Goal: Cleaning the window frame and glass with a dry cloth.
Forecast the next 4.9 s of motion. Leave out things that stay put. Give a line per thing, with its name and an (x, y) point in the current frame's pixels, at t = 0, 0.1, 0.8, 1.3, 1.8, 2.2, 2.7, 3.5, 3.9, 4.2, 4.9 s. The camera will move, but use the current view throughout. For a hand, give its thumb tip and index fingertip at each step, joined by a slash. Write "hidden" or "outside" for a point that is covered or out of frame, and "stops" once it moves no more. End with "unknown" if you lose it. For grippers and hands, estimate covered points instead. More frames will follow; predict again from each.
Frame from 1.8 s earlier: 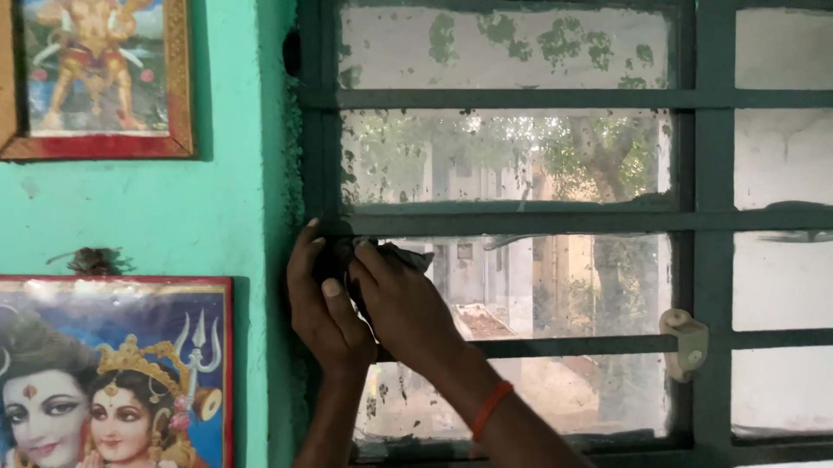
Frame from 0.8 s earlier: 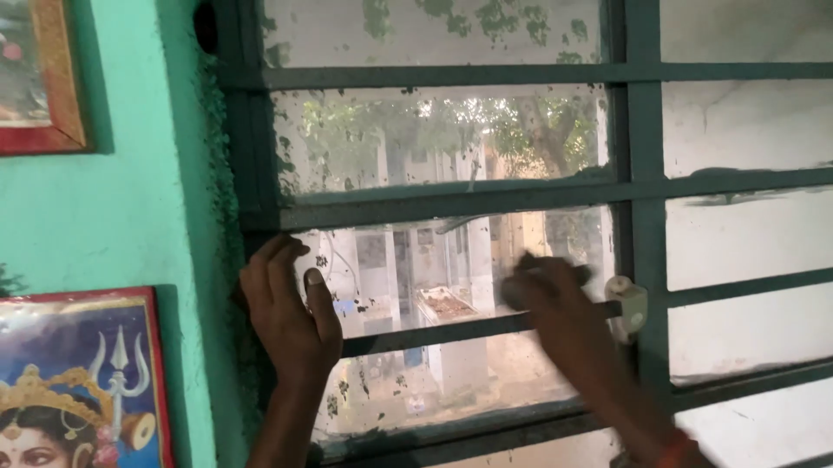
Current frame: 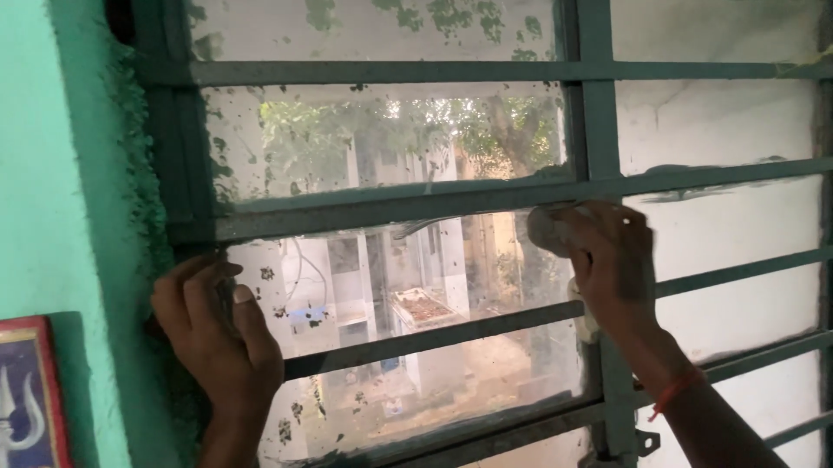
crumpled grey cloth: (557, 229) (554, 232) (357, 322) (541, 369) (409, 396) (412, 400) (203, 462) (460, 449) outside outside outside
left hand: (241, 289)/(231, 268) (240, 288)/(231, 270) (245, 284)/(241, 271) (293, 361)/(280, 335) outside outside outside outside outside/(396, 436) outside outside
right hand: (575, 247)/(564, 215) (574, 249)/(559, 224) (377, 344)/(350, 326) (538, 399)/(540, 356) (371, 430)/(404, 393) (398, 444)/(426, 376) outside/(187, 433) outside/(451, 436) outside/(445, 434) outside/(419, 458) outside

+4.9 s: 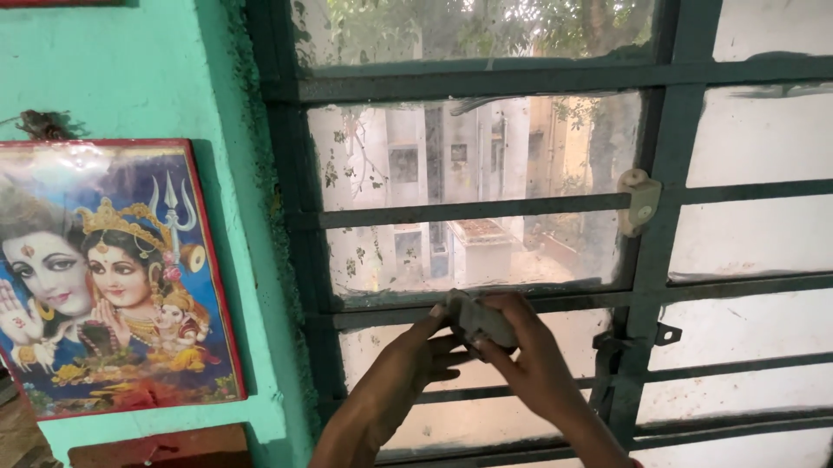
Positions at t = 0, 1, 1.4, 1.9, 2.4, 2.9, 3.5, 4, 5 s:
crumpled grey cloth: (476, 322) (482, 331) (486, 334) (476, 332) (498, 269) (523, 250) (400, 256) (337, 245) (518, 284)
left hand: (434, 306)/(460, 315) (477, 378)/(482, 337) (469, 345)/(435, 305) (466, 362)/(453, 367) (401, 344)/(376, 300) (371, 352)/(355, 308) (366, 356)/(357, 308) (365, 380)/(358, 341) (386, 239)/(376, 196)
right hand: (476, 343)/(481, 306) (493, 330)/(479, 311) (491, 338)/(489, 309) (474, 347)/(485, 307) (480, 288)/(516, 249) (503, 263)/(530, 242) (400, 279)/(424, 247) (317, 262)/(343, 233) (518, 305)/(535, 265)

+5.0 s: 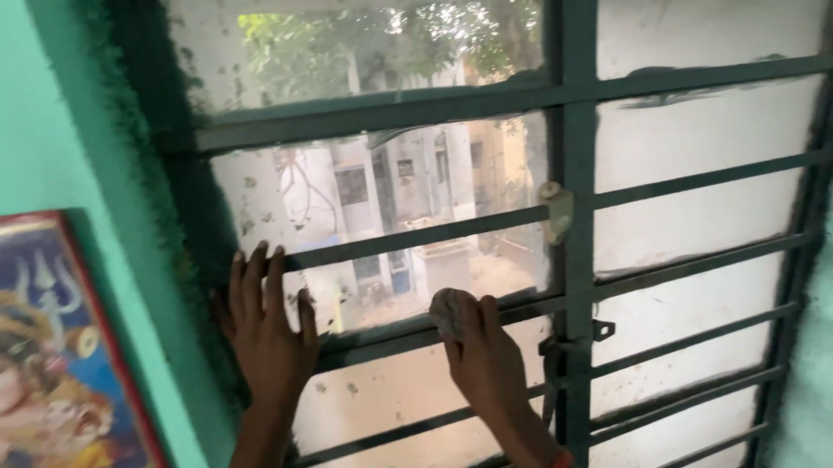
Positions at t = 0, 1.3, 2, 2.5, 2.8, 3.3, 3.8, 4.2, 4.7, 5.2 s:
crumpled grey cloth: (452, 313) (322, 298) (377, 318) (301, 293) (465, 281) (551, 277) (600, 243) (605, 243) (600, 251) (592, 253)
left hand: (301, 294)/(281, 250) (279, 303)/(277, 258) (285, 303)/(276, 256) (281, 307)/(275, 259) (275, 301)/(275, 255) (281, 293)/(266, 257) (506, 249)/(497, 203) (535, 247)/(519, 198) (523, 232)/(516, 189) (537, 223)/(520, 186)
right hand: (455, 335)/(466, 291) (331, 331)/(334, 277) (369, 341)/(400, 296) (309, 329)/(302, 270) (459, 303)/(475, 264) (533, 295)/(557, 264) (591, 252)/(619, 222) (594, 255)/(612, 229) (591, 266)/(619, 234) (582, 269)/(613, 236)

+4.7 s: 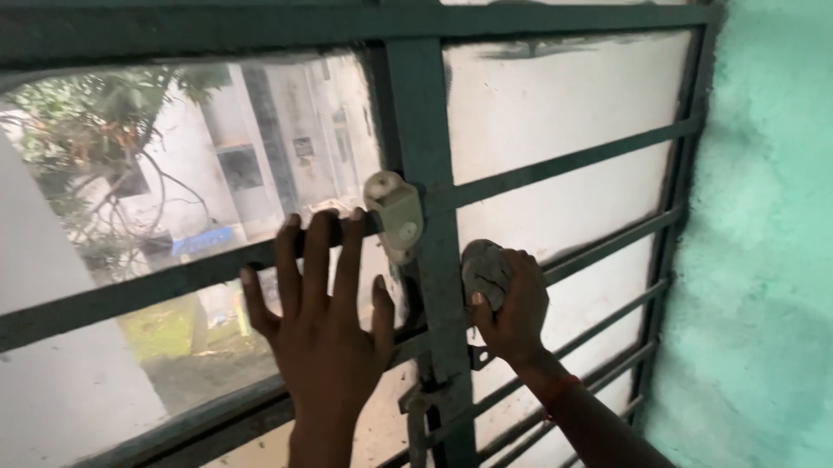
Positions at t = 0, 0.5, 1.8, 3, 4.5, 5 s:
crumpled grey cloth: (485, 274) (477, 277) (479, 298) (499, 250) (486, 300) (620, 239)
left hand: (372, 279)/(352, 218) (388, 267)/(357, 214) (385, 291)/(350, 234) (387, 288)/(359, 227) (370, 291)/(339, 230) (362, 298)/(329, 234)
right hand: (476, 293)/(505, 252) (467, 299)/(499, 256) (472, 321)/(498, 273) (494, 271)/(506, 225) (517, 325)/(476, 304) (628, 264)/(599, 235)

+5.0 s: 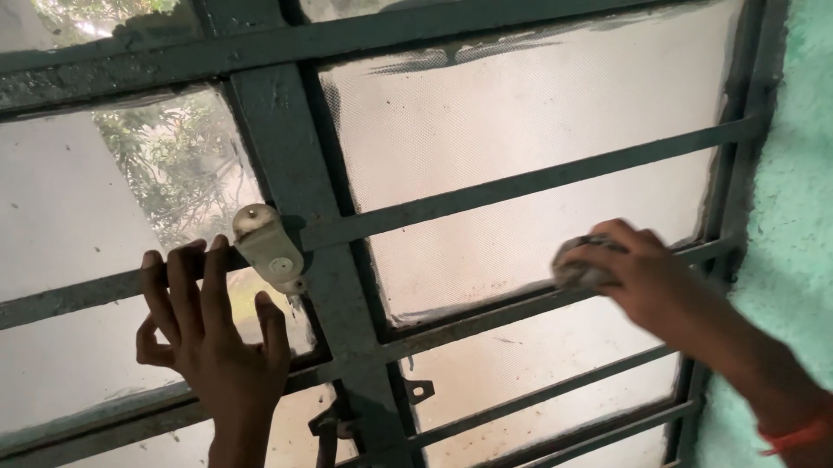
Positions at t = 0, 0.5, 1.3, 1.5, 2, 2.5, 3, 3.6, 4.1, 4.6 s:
crumpled grey cloth: (586, 263) (620, 261) (359, 287) (420, 263) (393, 268) (616, 207) (689, 197) (576, 262) (405, 286) (557, 211)
left hand: (259, 299)/(217, 246) (259, 285)/(224, 240) (286, 278)/(210, 245) (275, 287)/(211, 245) (377, 271)/(360, 217) (366, 271)/(357, 220) (373, 272)/(363, 219) (368, 277)/(361, 218) (366, 281)/(366, 223) (371, 277)/(360, 227)
right hand: (590, 292)/(564, 256) (616, 284)/(611, 252) (354, 309)/(363, 257) (412, 286)/(430, 234) (406, 301)/(400, 253) (601, 223)/(631, 186) (684, 205)/(719, 178) (597, 288)/(573, 248) (424, 309)/(413, 260) (558, 231)/(576, 180)

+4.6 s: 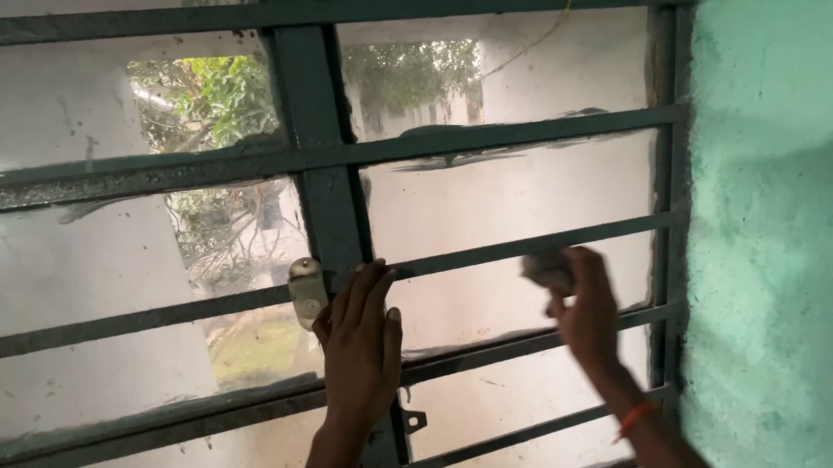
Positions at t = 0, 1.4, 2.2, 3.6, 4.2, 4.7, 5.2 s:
crumpled grey cloth: (549, 272) (460, 315) (407, 314) (452, 304) (550, 323) (659, 280) (582, 277)
left hand: (393, 312)/(387, 272) (387, 315)/(391, 271) (377, 308)/(385, 272) stops
right hand: (551, 289)/(565, 248) (464, 344)/(468, 324) (403, 322)/(422, 289) (446, 321)/(473, 297) (556, 345)/(569, 310) (635, 284)/(673, 270) (561, 287)/(597, 264)

